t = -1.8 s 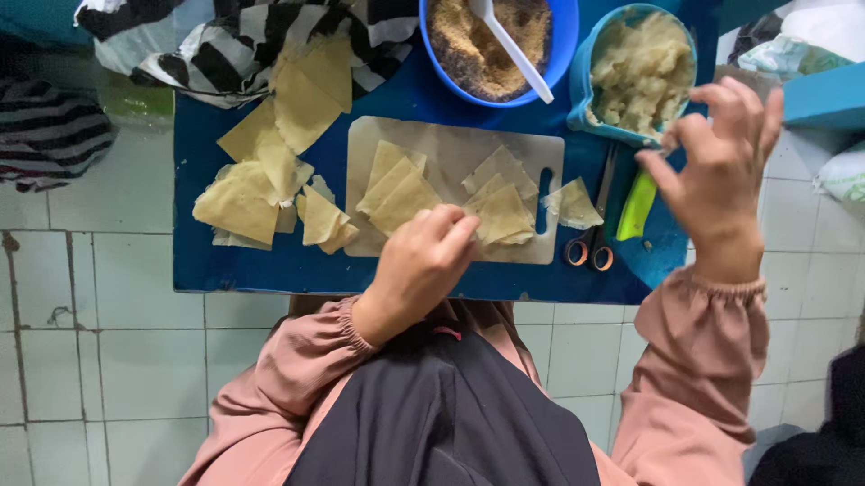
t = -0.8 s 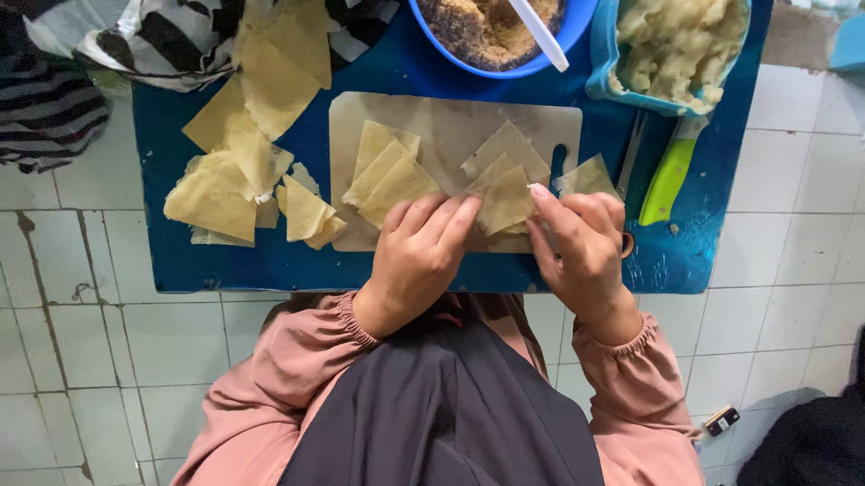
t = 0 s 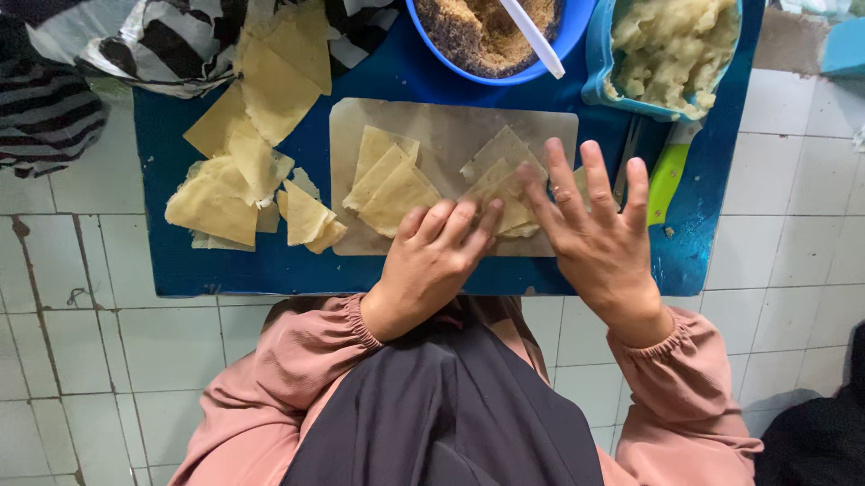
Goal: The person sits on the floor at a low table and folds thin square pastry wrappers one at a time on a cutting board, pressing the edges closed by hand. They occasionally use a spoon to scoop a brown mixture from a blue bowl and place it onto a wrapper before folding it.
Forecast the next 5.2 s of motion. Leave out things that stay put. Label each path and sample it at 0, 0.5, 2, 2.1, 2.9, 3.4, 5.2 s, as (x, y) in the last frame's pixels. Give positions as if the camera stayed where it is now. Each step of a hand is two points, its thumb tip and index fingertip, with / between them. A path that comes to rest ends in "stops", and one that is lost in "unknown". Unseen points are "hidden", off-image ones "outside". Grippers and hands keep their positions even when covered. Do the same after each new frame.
white plastic spoon: (530, 31) (530, 31) (668, 120) (657, 164) (602, 265) (589, 265) hidden
thin yellow pastry wrapper: (512, 208) (520, 212) (523, 212) (523, 213) (523, 229) (518, 229) (516, 225)
left hand: (478, 238)/(495, 201) (498, 247)/(507, 204) (484, 223)/(493, 198) (488, 225)/(498, 201) (497, 238)/(506, 219) (496, 233)/(500, 216) (479, 251)/(499, 235)
right hand: (561, 206)/(530, 166) (650, 167)/(651, 88) (744, 97)/(696, 108) (727, 142)/(683, 150) (640, 258)/(616, 251) (641, 266)/(617, 256) unknown

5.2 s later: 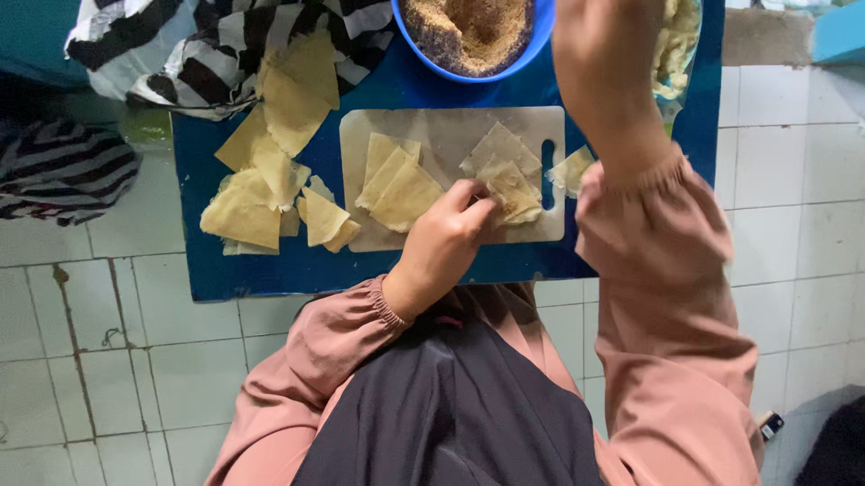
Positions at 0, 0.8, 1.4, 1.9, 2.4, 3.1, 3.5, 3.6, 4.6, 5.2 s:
left hand: (481, 221)/(497, 203) (481, 216)/(497, 198) (483, 215)/(498, 196) (483, 216)/(497, 196) (485, 207)/(492, 177) (484, 215)/(496, 196) (488, 219)/(494, 205) (494, 201)/(494, 190) (494, 189)/(491, 181) (483, 194)/(483, 188)

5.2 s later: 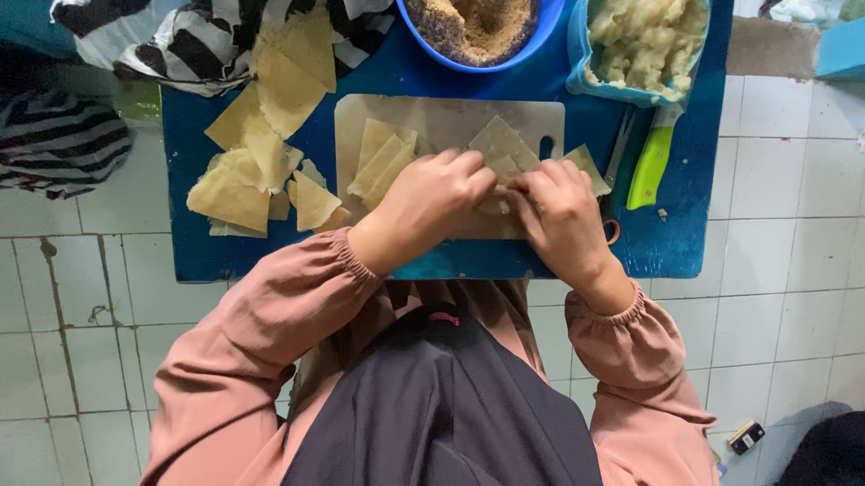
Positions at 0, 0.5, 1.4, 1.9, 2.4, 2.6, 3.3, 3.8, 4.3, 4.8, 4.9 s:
thin yellow pastry wrapper: (500, 189) (506, 179) (500, 175) (509, 148) (647, 45) outside hidden hidden hidden hidden hidden
small triangular pastry piece: (315, 203) (315, 203) (315, 203) (315, 203) (315, 203) (315, 203) (315, 203) (319, 191) (306, 164) (283, 142) (310, 132)
small thin pastry scrap: hidden hidden hidden hidden hidden hidden hidden (306, 186) (348, 157) (461, 189) (419, 217)
left hand: (475, 197)/(475, 191) (481, 185)/(484, 172) (494, 265)/(497, 203) (494, 264)/(496, 204) (491, 268)/(497, 206) (492, 267)/(501, 207) (244, 167)/(230, 155) (297, 194)/(283, 181) (287, 174)/(269, 157) (279, 170)/(274, 121) (367, 226)/(380, 167)
right hand: (513, 195)/(516, 187) (512, 191)/(516, 182) (513, 190)/(508, 165) (518, 170)/(519, 151) (662, 66)/(675, 58) outside (420, 195)/(406, 185) (327, 175)/(326, 172) (394, 150)/(382, 149) (505, 177)/(481, 179) (444, 220)/(438, 214)

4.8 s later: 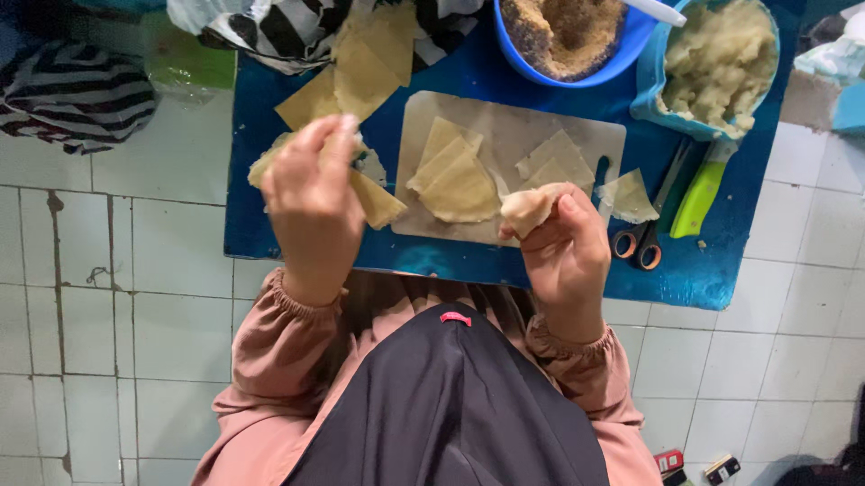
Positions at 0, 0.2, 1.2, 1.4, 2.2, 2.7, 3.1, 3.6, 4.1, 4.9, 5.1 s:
white plastic spoon: (649, 7) (649, 7) (649, 7) (649, 7) (649, 7) (649, 7) (649, 7) (649, 7) (649, 7) (661, 8) (687, 17)
thin yellow pastry wrapper: (551, 181) (551, 181) (551, 181) (550, 193) (555, 195) (562, 194) (558, 199) (564, 195) (571, 193) (564, 188) (560, 189)
small triangular pastry piece: (354, 140) (382, 133) stops
small thin pastry scrap: (527, 209) (483, 231) (559, 215) (554, 211) (561, 206) (561, 206) hidden hidden hidden hidden hidden
left hand: (345, 168)/(354, 120) (426, 233)/(453, 178) (469, 222)/(497, 205) (517, 246)/(543, 212) (532, 219)/(518, 199) (541, 211)/(529, 186) (542, 197)/(523, 188) (533, 197)/(530, 187) (538, 197)/(538, 189) stops
right hand: (569, 202)/(544, 201) (504, 236)/(496, 229) (550, 211)/(552, 203) (561, 198)/(571, 189) (697, 141)/(705, 124) (649, 171)/(668, 152) (588, 203)/(553, 166) (677, 155)/(682, 90) (682, 63)/(705, 42) outside outside/(733, 5)

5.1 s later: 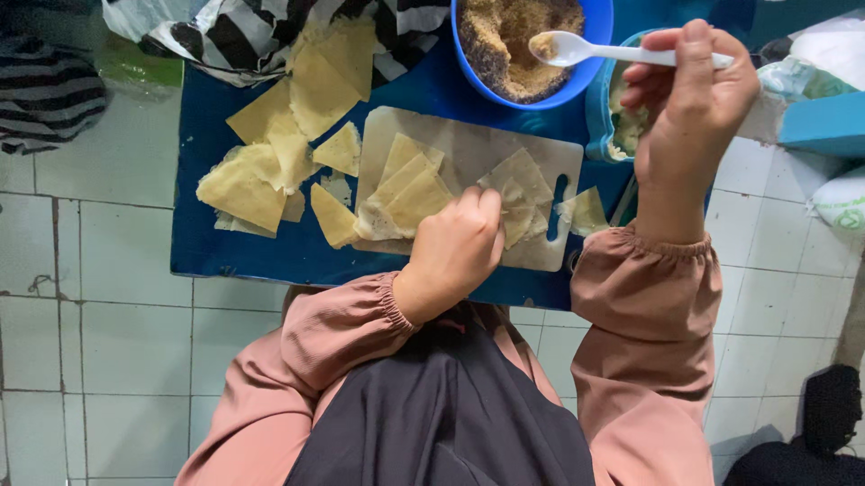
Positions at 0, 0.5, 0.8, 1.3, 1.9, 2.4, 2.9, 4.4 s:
white plastic spoon: (629, 54) (586, 236) (554, 258) (615, 213) (562, 66) stops
left hand: (497, 224)/(489, 213) (491, 224)/(478, 219) (492, 227)/(486, 220) (498, 228)/(494, 223) (500, 228)/(490, 227) (502, 228)/(491, 225) (497, 237)/(513, 218) (491, 218)/(494, 212)
right hand: (703, 34)/(670, 45) (637, 237)/(608, 233) (576, 281)/(572, 266) (672, 218)/(634, 216) (580, 153)/(592, 161) (540, 225)/(548, 218) (523, 232)/(527, 218) (519, 217)/(524, 210)

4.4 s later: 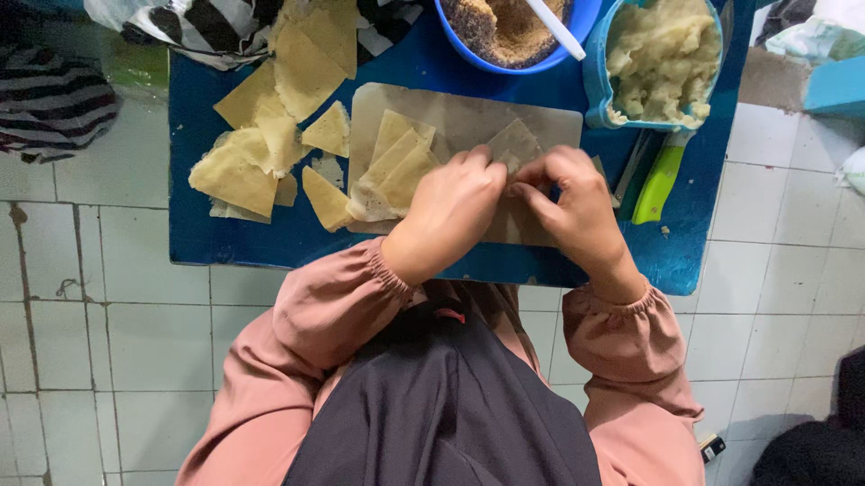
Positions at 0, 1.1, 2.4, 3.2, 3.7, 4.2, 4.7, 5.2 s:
thin yellow pastry wrapper: (511, 178) (515, 189) (514, 206) (602, 117) hidden hidden hidden hidden
left hand: (490, 193)/(493, 186) (487, 205)/(490, 197) (488, 222)/(504, 194) (466, 183)/(473, 156) (486, 167)/(489, 155) (474, 181)/(484, 153) (490, 171)/(486, 145) (473, 157)/(478, 133)
right hand: (518, 190)/(524, 182) (515, 210)/(521, 193) (519, 223)/(523, 208) (621, 130)/(628, 121) outside (521, 144)/(526, 129) (550, 115)/(560, 106) (590, 204)/(592, 202)

